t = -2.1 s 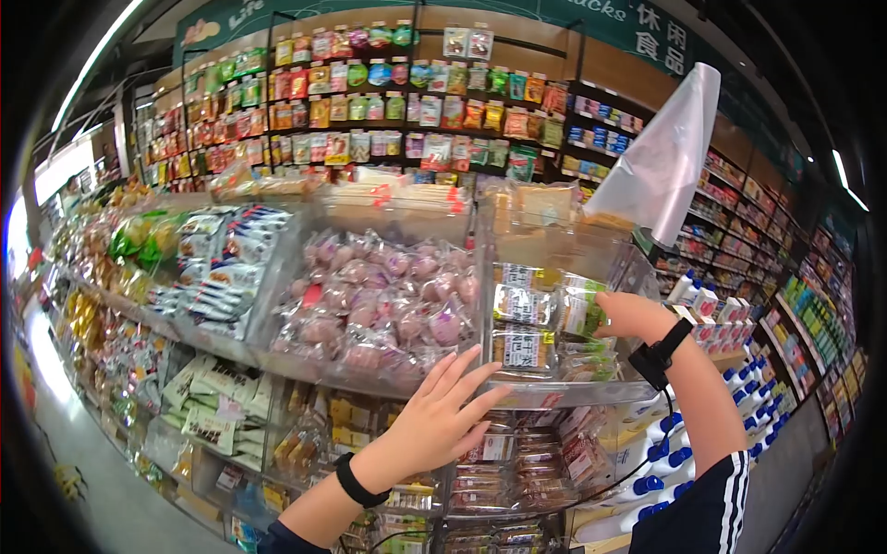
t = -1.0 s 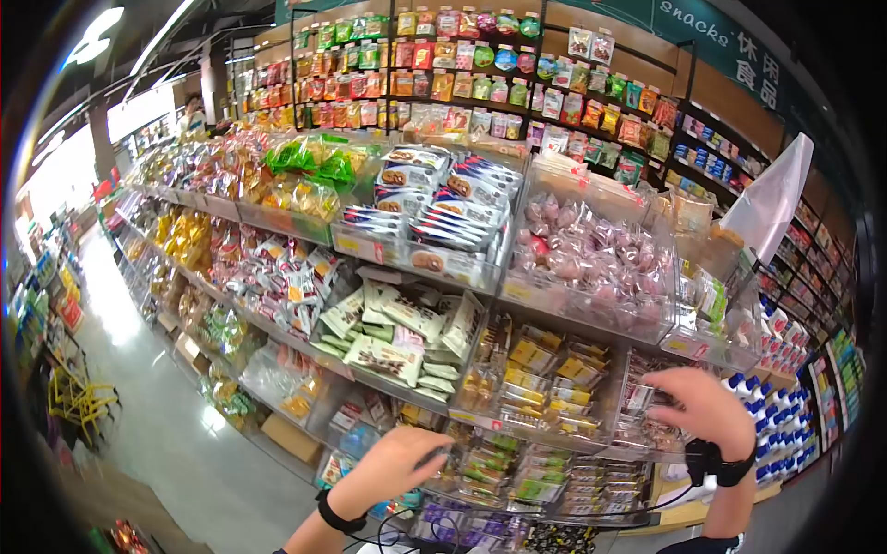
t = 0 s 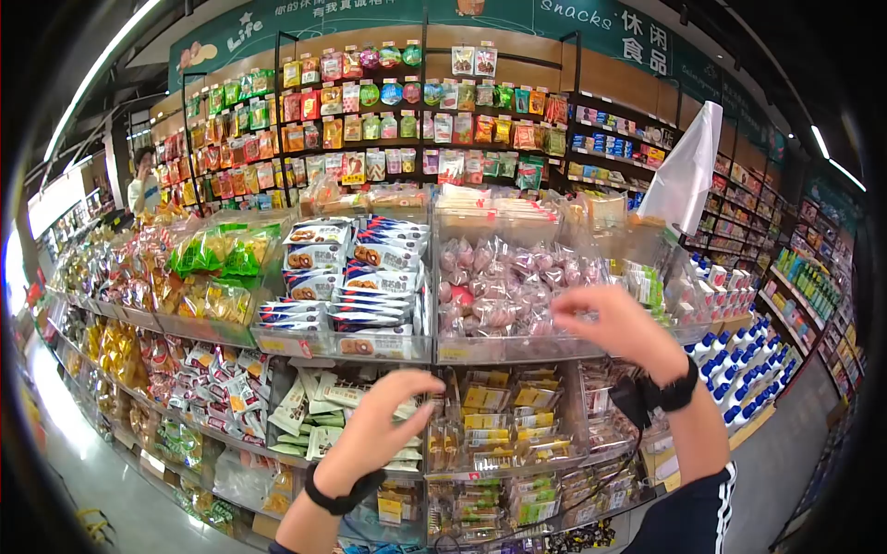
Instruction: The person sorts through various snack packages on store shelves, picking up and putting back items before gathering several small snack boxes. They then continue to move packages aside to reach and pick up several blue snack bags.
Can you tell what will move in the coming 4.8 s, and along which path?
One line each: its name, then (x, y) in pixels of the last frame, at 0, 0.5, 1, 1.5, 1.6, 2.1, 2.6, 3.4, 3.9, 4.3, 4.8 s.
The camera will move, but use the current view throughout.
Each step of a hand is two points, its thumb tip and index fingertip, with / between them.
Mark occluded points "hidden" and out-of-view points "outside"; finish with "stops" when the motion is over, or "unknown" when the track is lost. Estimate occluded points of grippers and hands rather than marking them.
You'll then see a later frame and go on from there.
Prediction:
left hand: (429, 411)/(439, 387) (449, 341)/(453, 327) (450, 344)/(454, 330) (451, 347)/(455, 332) (452, 346)/(455, 331) (452, 346)/(456, 331) (452, 344)/(454, 332) (453, 347)/(451, 335) (453, 350)/(453, 337) (452, 349)/(453, 335) (453, 348)/(449, 325)
right hand: (559, 322)/(557, 312) (463, 254)/(455, 234) (454, 259)/(454, 245) (448, 263)/(450, 246) (446, 260)/(453, 248) (455, 238)/(470, 230) (467, 251)/(480, 236) (459, 231)/(476, 232) (445, 239)/(462, 233) (460, 234)/(472, 230) (475, 291)/(465, 266)

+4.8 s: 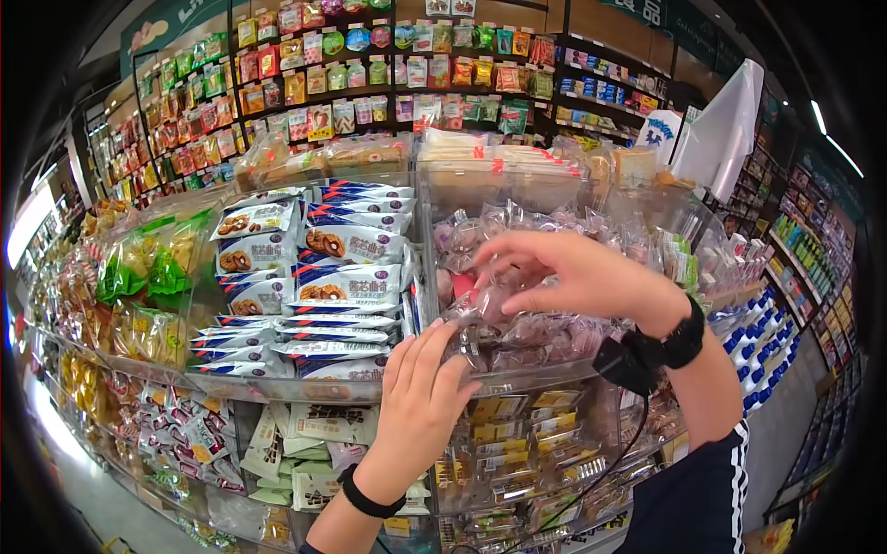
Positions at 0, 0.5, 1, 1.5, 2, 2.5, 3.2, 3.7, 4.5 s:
purple pastry in clear wrapper: (502, 294) (547, 425) (568, 434) (498, 203) (462, 244) (491, 232) stops
right hand: (509, 312)/(486, 267) (573, 462)/(579, 473) (568, 469)/(582, 489) (497, 217)/(489, 187) (464, 266)/(453, 243) (502, 253)/(477, 220) (618, 374)/(624, 354) (618, 366)/(622, 350) (594, 351)/(595, 321)

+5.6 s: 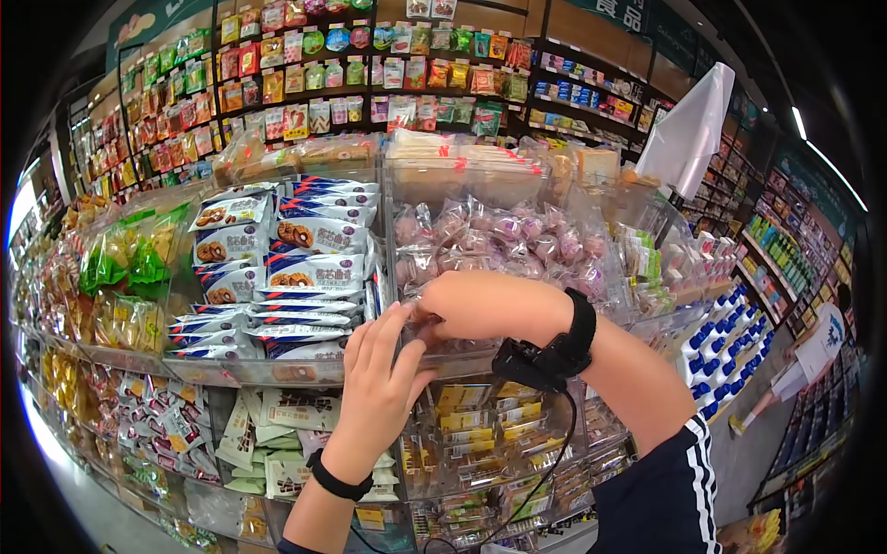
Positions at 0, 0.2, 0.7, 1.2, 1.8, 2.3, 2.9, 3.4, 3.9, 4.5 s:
purple pastry in clear wrapper: hidden hidden (480, 310) (437, 273) (448, 269) stops
left hand: (428, 376)/(420, 349) (429, 375)/(426, 345) (430, 376)/(435, 337) stops
right hand: (429, 342)/(432, 320) (445, 299)/(438, 268) (502, 314)/(486, 285) (447, 264)/(436, 246) (511, 221)/(505, 196) (507, 242)/(519, 219) (530, 256)/(508, 218) (629, 302)/(624, 276) (591, 246)/(600, 236) (565, 275)/(557, 265)

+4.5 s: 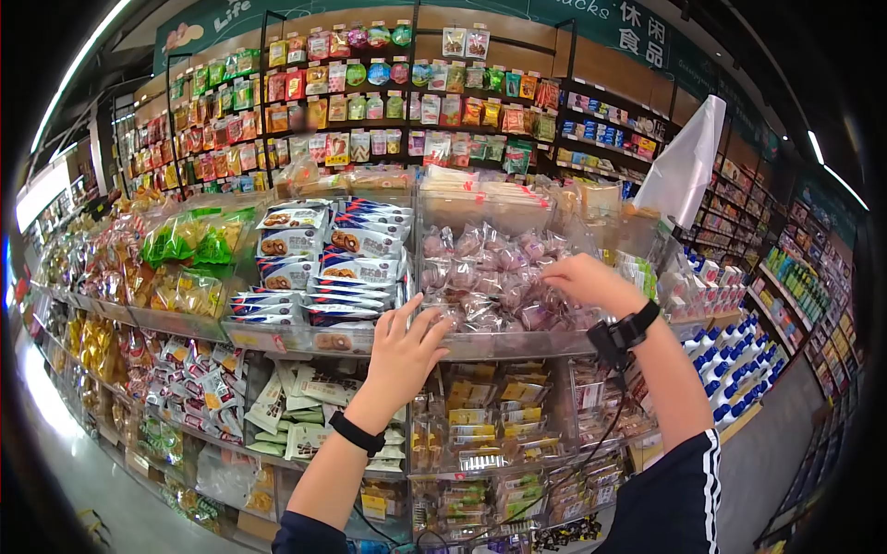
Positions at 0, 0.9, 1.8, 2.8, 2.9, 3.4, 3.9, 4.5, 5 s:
pile of black and yellow wrapped candies: hidden (570, 531) (570, 531) (557, 527) (557, 526) (557, 529) stops
right hand: (552, 283)/(547, 276) (650, 514)/(645, 511) (555, 553)/outside (574, 534)/(577, 516) (568, 538)/(570, 520) (546, 550)/(539, 534) (549, 533)/(550, 517) (550, 515)/(550, 512) (585, 525)/(583, 516)

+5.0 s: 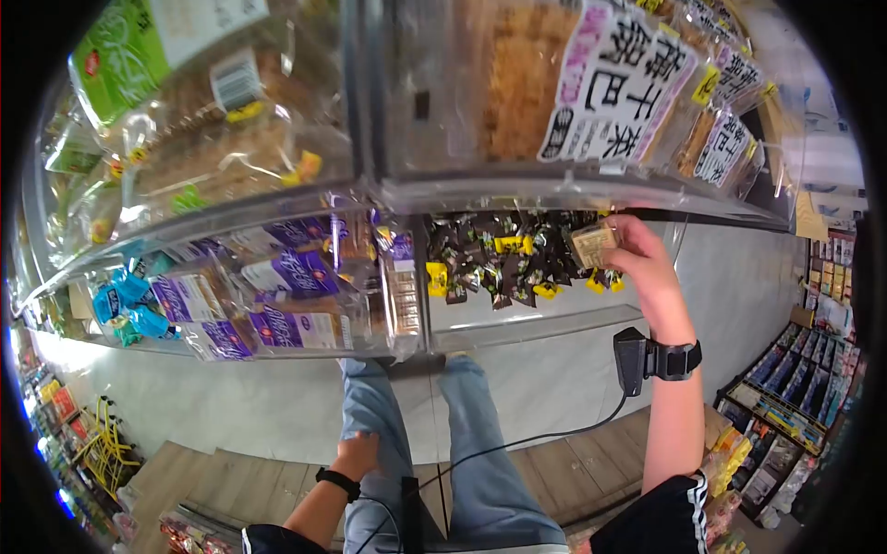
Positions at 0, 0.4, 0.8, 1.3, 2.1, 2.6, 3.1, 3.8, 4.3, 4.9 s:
small beige cracker packet: (593, 245) (516, 356) (480, 373) (480, 374) (464, 371) (484, 375) (478, 374) (491, 414) (478, 434) (457, 442)
small beige cracker packet: hidden hidden hidden hidden hidden hidden (483, 325) (490, 368) (493, 381) (469, 419)
small beige cracker packet: hidden hidden hidden hidden hidden hidden hidden hidden (540, 231) (483, 383)
left hand: (385, 468)/(377, 439) (489, 379)/(501, 353) (482, 367)/(488, 346) (489, 380)/(461, 312) (492, 391)/(484, 323) (504, 404)/(488, 341) (515, 392)/(510, 345) (517, 429)/(508, 382) (513, 452)/(510, 394) (497, 461)/(487, 397)
right hand: (603, 255)/(601, 224) (536, 372)/(541, 350) (551, 314)/(540, 300) (502, 173)/(508, 150) (515, 212)/(513, 189) (551, 205)/(550, 183) (538, 301)/(534, 286) (474, 152)/(479, 141) (536, 239)/(534, 217) (502, 428)/(503, 344)

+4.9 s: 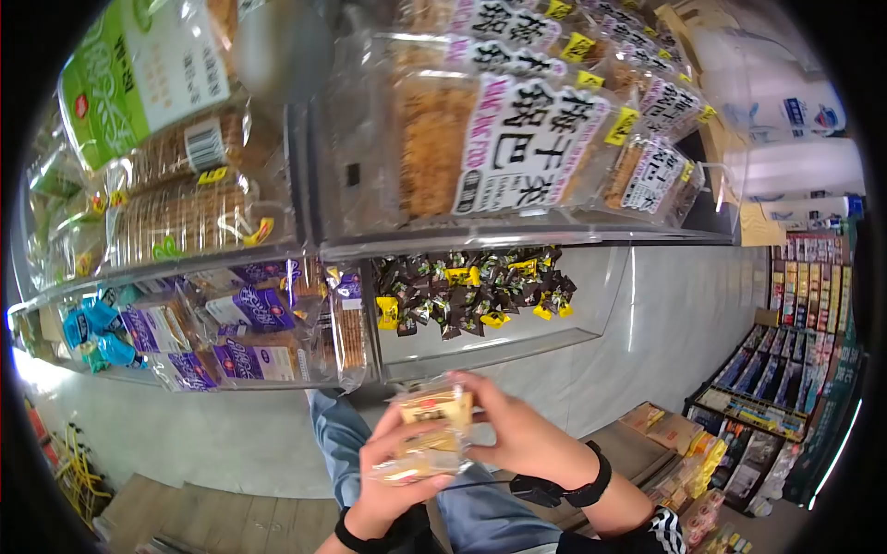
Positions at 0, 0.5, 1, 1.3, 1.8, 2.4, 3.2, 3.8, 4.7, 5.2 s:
small beige cracker packet: (413, 464) (386, 503) (403, 506) (416, 499) (406, 496) (400, 491) (402, 486) (399, 483) (397, 477) (405, 479)
small beige cracker packet: (423, 442) (403, 485) (422, 489) (435, 482) (422, 480) (416, 477) (415, 470) (412, 466) (411, 462) (419, 464)
small beige cracker packet: (434, 409) (428, 462) (446, 466) (457, 462) (446, 458) (437, 452) (437, 446) (432, 440) stops
pile of black and yellow wrapped candies: (474, 288) (449, 289) (507, 281) (469, 285) (468, 285) (457, 277) (451, 273) (458, 272) (462, 261) (443, 272)
left hand: (453, 480)/(439, 421) (399, 529)/(415, 471) (420, 529)/(426, 476) (437, 524)/(449, 472) (430, 523)/(439, 468) (432, 513)/(437, 465) (431, 508)/(439, 458) (429, 502)/(436, 454) stops
right hand: (457, 450)/(451, 372) (516, 210)/(525, 193) (427, 272)/(441, 238) (466, 357)/(472, 354) (548, 232)/(539, 222) (518, 257)/(508, 233) (517, 263)/(516, 256) (434, 292)/(412, 260) (464, 325)/(424, 288) (476, 295)/(453, 254)

